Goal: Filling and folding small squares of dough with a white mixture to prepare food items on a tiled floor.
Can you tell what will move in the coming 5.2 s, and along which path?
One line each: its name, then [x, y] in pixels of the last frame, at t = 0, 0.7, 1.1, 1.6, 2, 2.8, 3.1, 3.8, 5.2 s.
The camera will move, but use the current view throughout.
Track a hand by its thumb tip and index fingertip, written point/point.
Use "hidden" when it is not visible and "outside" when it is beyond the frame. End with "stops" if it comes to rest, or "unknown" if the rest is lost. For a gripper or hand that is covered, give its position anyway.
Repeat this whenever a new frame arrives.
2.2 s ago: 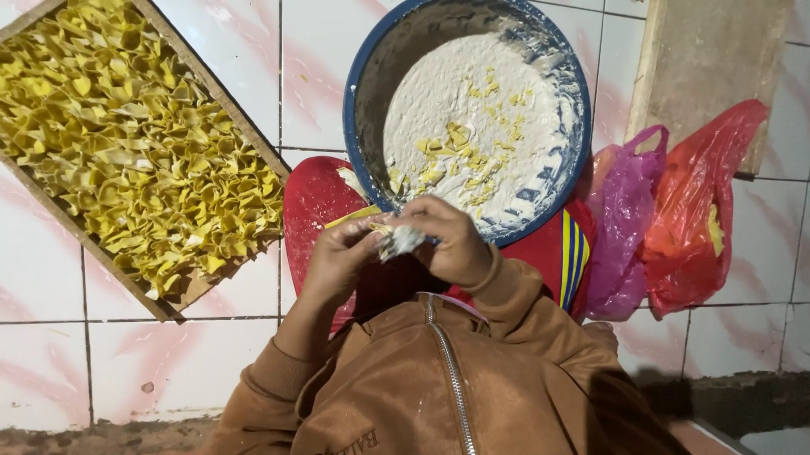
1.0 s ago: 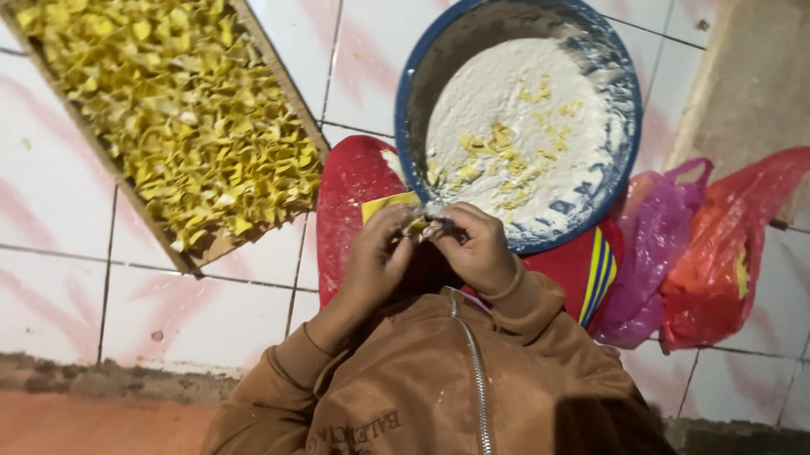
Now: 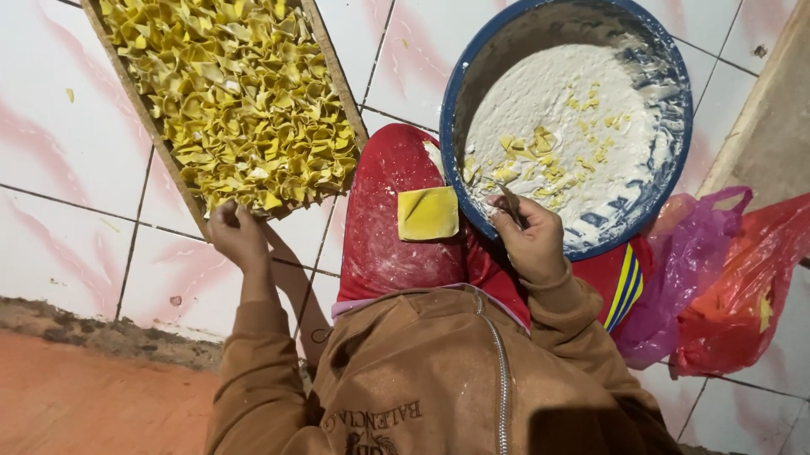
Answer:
metal fork: [505, 197] [511, 192] [507, 193] [490, 191] [485, 197] [477, 191] [475, 191] [472, 187] [475, 238]
yellow dough wrapper: [235, 207] [256, 202] hidden hidden hidden hidden hidden hidden hidden
yellow dough wrapper: [428, 214] [428, 214] [428, 214] [428, 214] [436, 204] [442, 197] [448, 188] [404, 178] [457, 200]
left hand: [241, 208]/[231, 206] [266, 211]/[256, 200] [373, 206]/[378, 202] [444, 230]/[442, 231] [440, 232]/[440, 231] [430, 210]/[428, 210] [447, 205]/[444, 207] [370, 174]/[384, 166] [421, 197]/[436, 190]
right hand: [493, 207]/[491, 197] [501, 205]/[499, 195] [530, 213]/[522, 202] [508, 200]/[497, 198] [502, 204]/[494, 200] [490, 197]/[484, 192] [491, 209]/[484, 197] [471, 210]/[480, 198] [468, 223]/[464, 210]

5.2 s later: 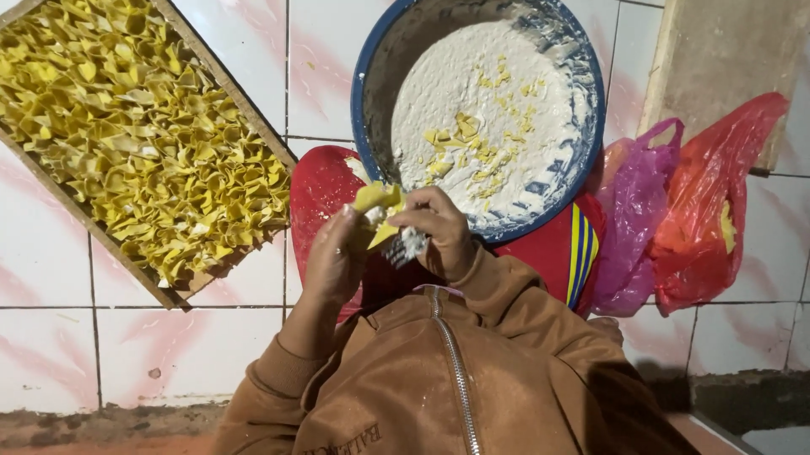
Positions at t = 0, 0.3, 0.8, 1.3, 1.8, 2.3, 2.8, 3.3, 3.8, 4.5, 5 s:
metal fork: [408, 241] [411, 227] [425, 229] [406, 248] [433, 210] [407, 225] [425, 206] [429, 202] [443, 190] [439, 201] [418, 199]
yellow dough wrapper: [378, 210] [380, 222] [380, 228] [387, 234] [396, 230] [394, 236] [244, 266] [183, 281] hidden hidden hidden
yellow dough wrapper: [372, 214] [372, 214] [372, 214] [372, 214] [372, 214] [372, 214] [372, 214] [372, 214] [372, 214] [386, 217] [354, 201]
left hand: [347, 214]/[363, 203] [363, 227]/[379, 241] [354, 234]/[365, 216] [392, 239]/[392, 223] [384, 234]/[382, 219] [397, 247]/[397, 237] [252, 263]/[242, 258] [191, 277]/[181, 283] [268, 237]/[270, 228] [374, 229]/[370, 228] [339, 203]/[343, 194]
right hand: [396, 229]/[390, 217] [402, 225]/[397, 209] [402, 219]/[399, 217] [392, 243]/[392, 229] [418, 220]/[418, 218] [402, 230]/[407, 225] [417, 219]/[411, 212] [418, 216]/[410, 205] [465, 199]/[457, 194] [451, 203]/[449, 204] [434, 213]/[428, 203]

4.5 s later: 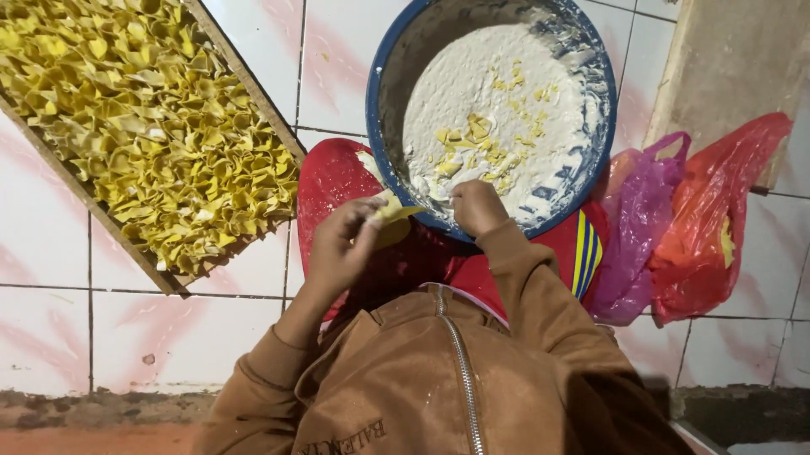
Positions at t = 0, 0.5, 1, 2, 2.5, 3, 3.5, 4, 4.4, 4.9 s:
metal fork: [443, 200] [425, 196] [395, 199] [416, 224] [415, 232] [443, 204] [413, 217] [432, 213] [448, 196] [457, 191]
yellow dough wrapper: [394, 212] [362, 195] [347, 189] [389, 234] [397, 232] [399, 224] [402, 231] [301, 241] [185, 281] [173, 271]
left hand: [382, 223]/[377, 222] [347, 195]/[351, 187] [310, 192]/[329, 179] [375, 206]/[397, 200] [393, 234]/[393, 221] [387, 224]/[387, 212] [398, 234]/[394, 224] [296, 253]/[287, 240] [186, 293]/[173, 293] [175, 272]/[164, 272]
right hand: [455, 203]/[452, 203] [441, 211]/[435, 201] [429, 215]/[422, 209] [406, 224]/[408, 221] [407, 227]/[408, 225] [424, 221]/[422, 213] [412, 229]/[417, 220] [425, 218]/[419, 208] [436, 206]/[431, 197] [444, 204]/[441, 196]

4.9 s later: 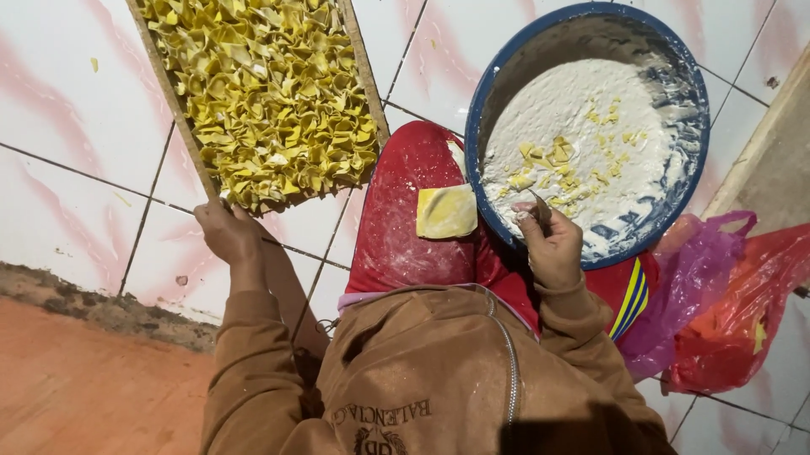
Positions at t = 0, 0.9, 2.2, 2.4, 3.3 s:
metal fork: [538, 207] [525, 206] [497, 199] [485, 202] [506, 224]
yellow dough wrapper: [447, 211] [460, 204] [472, 187] [453, 179] [477, 223]
left hand: [233, 207]/[224, 204] [456, 227]/[462, 226] [439, 183]/[455, 185] [417, 177]/[434, 170] [468, 200]/[478, 196]
right hand: [521, 216]/[520, 208] [538, 218]/[535, 211] [509, 218]/[506, 206] [506, 223]/[500, 211] [502, 222]/[503, 219]

